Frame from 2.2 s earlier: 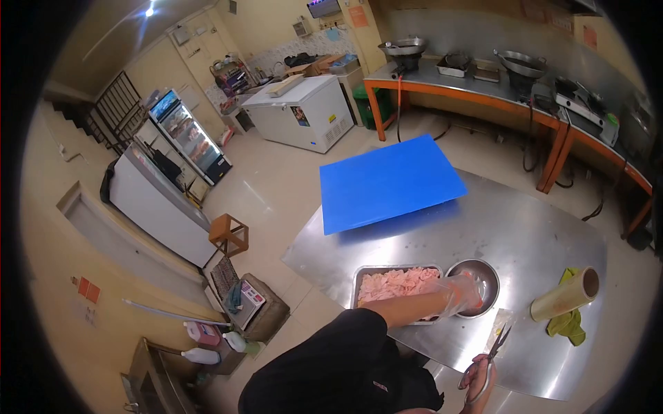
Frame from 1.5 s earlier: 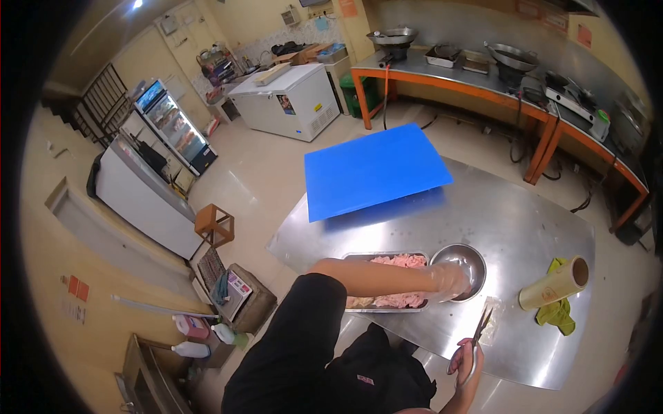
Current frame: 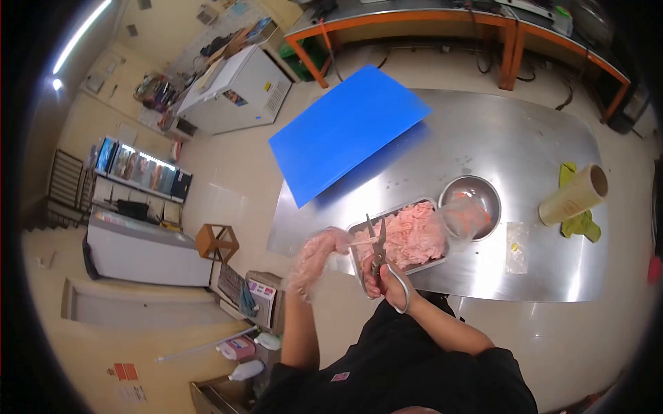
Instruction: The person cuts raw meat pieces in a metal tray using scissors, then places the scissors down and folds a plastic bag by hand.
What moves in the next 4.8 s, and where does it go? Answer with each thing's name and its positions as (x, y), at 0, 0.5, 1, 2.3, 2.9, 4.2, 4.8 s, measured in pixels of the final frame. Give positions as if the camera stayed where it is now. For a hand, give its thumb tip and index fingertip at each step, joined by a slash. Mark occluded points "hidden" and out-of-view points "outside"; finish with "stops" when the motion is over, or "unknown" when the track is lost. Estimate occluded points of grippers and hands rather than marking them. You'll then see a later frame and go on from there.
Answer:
metal kitchen scissors: (381, 257) (368, 249) (383, 247) (390, 278) (392, 282) (378, 263) (371, 280)
raw pink meat piece: (352, 243) (365, 237) (380, 239) (379, 244) (372, 244) (364, 256) (368, 249)
left hand: (331, 237)/(341, 247) (349, 231)/(358, 245) (368, 238)/(374, 244) (375, 247)/(377, 245) (359, 235)/(365, 234) (359, 263)/(361, 263) (366, 250)/(365, 238)
right hand: (385, 264)/(367, 274) (386, 243)/(359, 263) (405, 239)/(374, 252) (386, 276)/(384, 287) (389, 279)/(384, 289) (381, 262)/(371, 273) (379, 277)/(362, 277)

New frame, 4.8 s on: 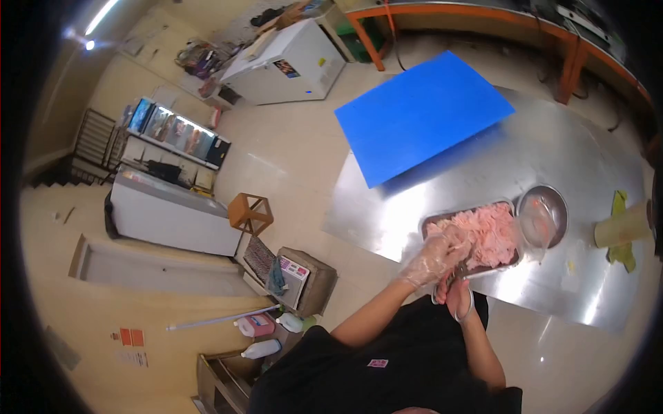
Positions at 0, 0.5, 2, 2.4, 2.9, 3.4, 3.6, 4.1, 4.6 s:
metal kitchen scissors: (456, 279) (458, 268) (564, 296) (563, 295) (561, 273) (564, 237) (564, 237) (560, 241) (478, 279)
raw pink meat piece: hidden hidden hidden hidden hidden hidden hidden (537, 247) (472, 232)
left hand: (462, 247)/(459, 233) (447, 251)/(447, 246) (543, 241)/(545, 237) (545, 232)/(545, 229) (546, 247)/(547, 242) (538, 244)/(538, 238) (555, 249)/(552, 244) (533, 255)/(535, 249) (471, 230)/(472, 227)
right hand: (467, 278)/(444, 276) (458, 276)/(443, 280) (555, 294)/(551, 298) (559, 290)/(556, 297) (563, 268)/(548, 276) (549, 229)/(556, 235) (554, 227)/(556, 234) (549, 230)/(555, 236) (489, 281)/(466, 279)

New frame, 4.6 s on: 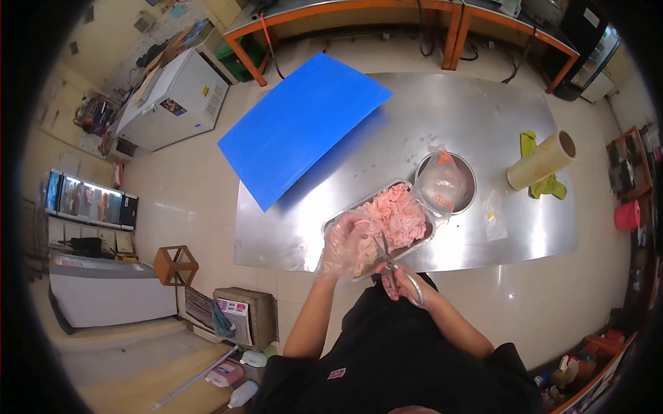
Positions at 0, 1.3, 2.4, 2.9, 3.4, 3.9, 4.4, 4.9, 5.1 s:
metal kitchen scissors: (391, 266) (363, 253) (375, 254) (380, 261) (370, 264) (366, 261) (375, 259) (496, 244) (500, 225)
raw pink meat piece: (367, 226) (355, 226) (364, 230) (361, 235) (361, 238) (357, 240) (358, 243) hidden hidden
left hand: (365, 225)/(365, 221) (350, 240)/(348, 238) (361, 244)/(359, 244) (354, 234)/(353, 236) (362, 236)/(356, 241) (358, 245)/(352, 245) (358, 248)/(358, 237) (446, 217)/(451, 205) (452, 186)/(456, 186)
right hand: (401, 265)/(379, 270) (371, 254)/(353, 266) (384, 253)/(365, 270) (387, 257)/(368, 272) (376, 269)/(359, 278) (367, 267)/(358, 280) (373, 253)/(367, 273) (486, 242)/(483, 243) (494, 223)/(492, 223)

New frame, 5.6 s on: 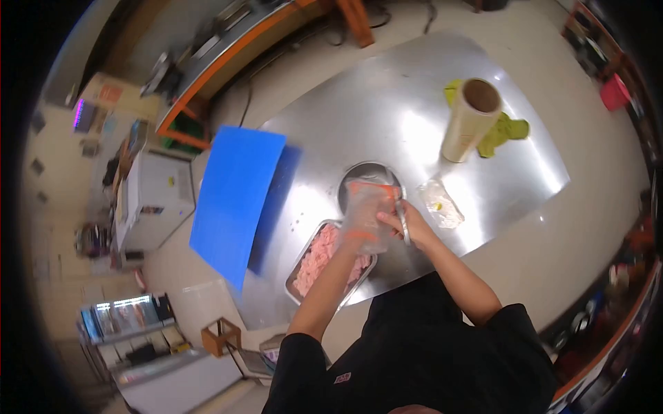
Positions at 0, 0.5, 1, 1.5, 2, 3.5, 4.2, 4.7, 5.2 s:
metal kitchen scissors: (401, 212) (372, 211) (424, 205) (550, 266) (526, 250) (519, 203) stops
clear plastic bag with orange print: (369, 214) (347, 244) (378, 230) (513, 233) (486, 222) (471, 193) stops
small clear packet with yellow label: (440, 204) (440, 204) (444, 209) (448, 215) (435, 202) stops
left hand: (385, 197)/(391, 197) (375, 274)/(374, 269) (318, 282)/(306, 268) (448, 204)/(445, 184) (379, 226)/(376, 219) (387, 221)/(359, 214) (461, 240)/(460, 226) (393, 245)/(390, 238) (434, 252)/(429, 234)
right hand: (381, 216)/(392, 210) (358, 219)/(372, 211) (403, 206)/(421, 205) (541, 249)/(547, 257) (511, 235)/(522, 241) (433, 268)/(440, 244) (454, 223)/(459, 222) (460, 237)/(468, 215) (467, 225)/(472, 222)

